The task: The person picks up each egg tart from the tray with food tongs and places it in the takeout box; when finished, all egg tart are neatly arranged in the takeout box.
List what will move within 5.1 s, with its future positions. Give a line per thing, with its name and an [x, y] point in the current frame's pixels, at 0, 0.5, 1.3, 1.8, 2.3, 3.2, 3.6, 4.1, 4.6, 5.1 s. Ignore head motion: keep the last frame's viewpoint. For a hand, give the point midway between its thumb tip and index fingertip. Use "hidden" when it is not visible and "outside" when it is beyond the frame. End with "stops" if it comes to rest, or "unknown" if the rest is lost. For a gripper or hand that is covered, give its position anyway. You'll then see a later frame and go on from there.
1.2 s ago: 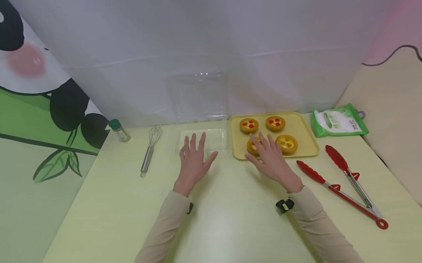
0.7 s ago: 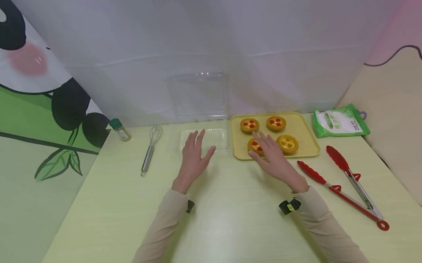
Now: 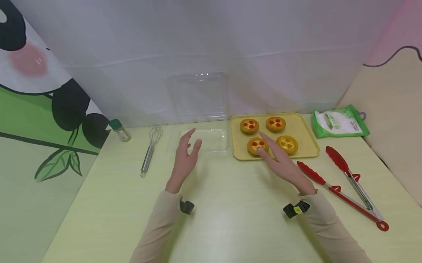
red food tongs: [344, 188] [344, 188] [344, 188] [344, 188] [344, 188] [344, 188] [340, 183] [340, 181] [332, 163] [313, 146]
left hand: [192, 134] [183, 134] [158, 133] [157, 140] [164, 145] stops
right hand: [253, 141] [261, 141] [268, 140] [281, 144] [298, 151] [336, 175] [336, 185] [335, 188] [328, 167] [313, 147]

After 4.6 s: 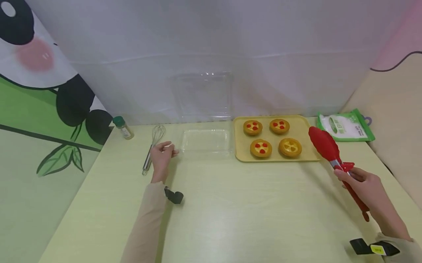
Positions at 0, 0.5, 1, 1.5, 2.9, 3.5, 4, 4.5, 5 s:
red food tongs: [339, 167] [320, 149] [309, 136] [303, 130] [294, 132] [288, 134] [266, 138] [234, 141] [216, 143]
egg tart with red topping: [280, 126] [280, 126] [280, 126] [280, 126] [276, 126] [269, 124] [244, 129] [215, 136] [200, 140]
right hand: [332, 171] [317, 151] [307, 144] [302, 138] [295, 140] [287, 142] [264, 140] [236, 147] [219, 146]

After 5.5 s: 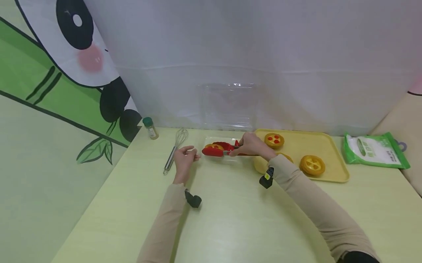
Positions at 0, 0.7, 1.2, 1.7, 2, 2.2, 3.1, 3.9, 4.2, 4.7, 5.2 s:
red food tongs: [232, 150] [234, 145] [244, 144] [278, 145] [293, 154] [304, 158] [343, 174] [340, 182] [338, 181] [338, 179] [331, 174]
egg tart with yellow topping: [312, 165] [312, 165] [312, 165] [312, 165] [312, 165] [312, 165] [312, 165] [312, 165] [312, 165] [312, 160] [304, 152]
right hand: [231, 153] [235, 149] [244, 147] [275, 148] [290, 158] [301, 160] [343, 179] [338, 185] [336, 186] [337, 184] [330, 177]

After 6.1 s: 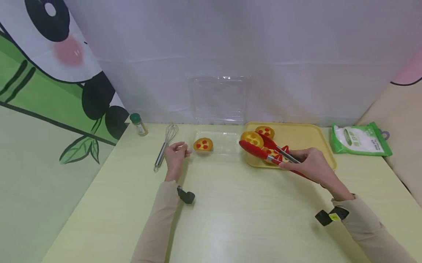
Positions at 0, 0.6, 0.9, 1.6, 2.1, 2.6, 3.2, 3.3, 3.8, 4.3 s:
red food tongs: [278, 155] [254, 147] [244, 144] [231, 138] [226, 136] [225, 139] [227, 139] [227, 139] [234, 141] [250, 145]
egg tart with yellow topping: [251, 140] [230, 135] [223, 134] [214, 131] [210, 130] [211, 133] stops
right hand: [277, 158] [251, 151] [242, 148] [229, 144] [224, 144] [224, 146] [225, 146] [226, 146] [233, 148] [248, 151]

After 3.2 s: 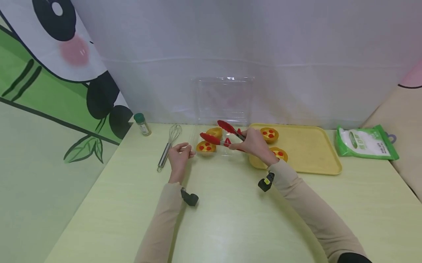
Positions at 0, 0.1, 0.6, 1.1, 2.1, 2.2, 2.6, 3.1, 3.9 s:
red food tongs: [231, 140] [231, 140] [238, 142] [255, 146] [307, 163] [310, 163] [310, 158] [293, 145] [286, 141]
right hand: [229, 147] [230, 147] [237, 150] [253, 153] [303, 167] [306, 168] [305, 165] [294, 153] [283, 148]

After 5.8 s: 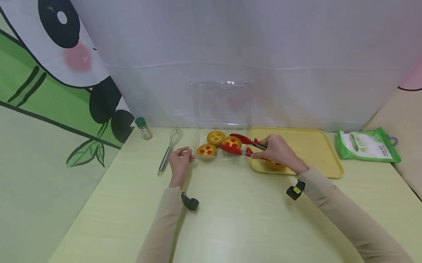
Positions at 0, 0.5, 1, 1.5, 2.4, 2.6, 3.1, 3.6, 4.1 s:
red food tongs: [251, 148] [248, 146] [249, 143] [249, 140] [263, 144] [271, 144] [293, 151] [310, 165] [301, 171]
right hand: [248, 155] [246, 153] [248, 150] [246, 147] [259, 147] [268, 147] [293, 152] [307, 167] [299, 176]

